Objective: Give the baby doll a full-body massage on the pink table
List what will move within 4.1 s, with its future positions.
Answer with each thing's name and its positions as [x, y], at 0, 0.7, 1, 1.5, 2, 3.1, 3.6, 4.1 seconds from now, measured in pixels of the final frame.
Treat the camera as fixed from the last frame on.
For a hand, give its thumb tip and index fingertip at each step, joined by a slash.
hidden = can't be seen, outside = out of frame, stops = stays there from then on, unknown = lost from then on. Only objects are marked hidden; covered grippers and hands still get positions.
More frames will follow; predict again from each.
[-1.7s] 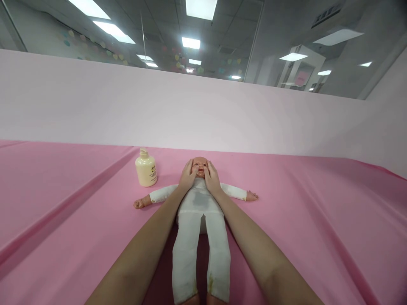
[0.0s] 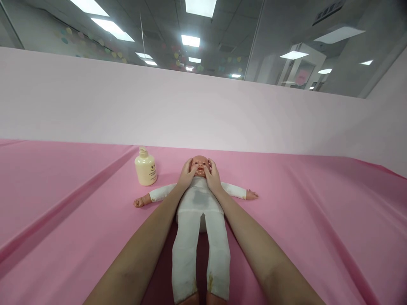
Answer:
left hand: [196, 165]/[193, 158] [195, 165]/[195, 158] [192, 164]/[194, 158] [196, 166]/[197, 158] [196, 165]/[193, 158] [190, 163]/[192, 158] [201, 170]/[192, 157] [202, 171]/[192, 158]

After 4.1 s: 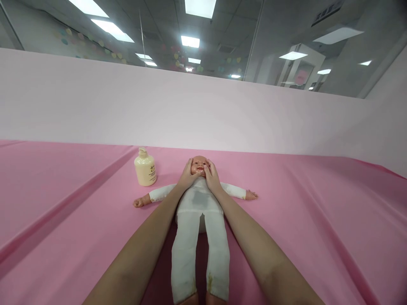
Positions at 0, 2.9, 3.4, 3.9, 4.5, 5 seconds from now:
right hand: [207, 166]/[207, 160] [207, 169]/[212, 160] [209, 169]/[206, 163] [211, 169]/[207, 164] [205, 177]/[212, 163] [209, 177]/[211, 163]

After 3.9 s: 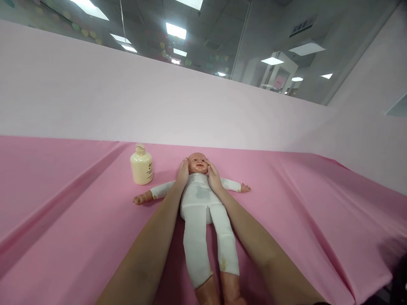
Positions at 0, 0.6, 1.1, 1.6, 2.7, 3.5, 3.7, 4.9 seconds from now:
left hand: [187, 159]/[189, 156] [203, 172]/[193, 156] [192, 171]/[192, 156] [192, 162]/[192, 156] [189, 165]/[191, 157] [189, 161]/[190, 156] [192, 161]/[191, 156] [196, 164]/[191, 155]
right hand: [209, 165]/[205, 160] [203, 172]/[209, 159] [206, 173]/[208, 159] [208, 166]/[207, 161] [209, 167]/[207, 161] [210, 166]/[207, 161] [209, 167]/[207, 161] [203, 168]/[207, 159]

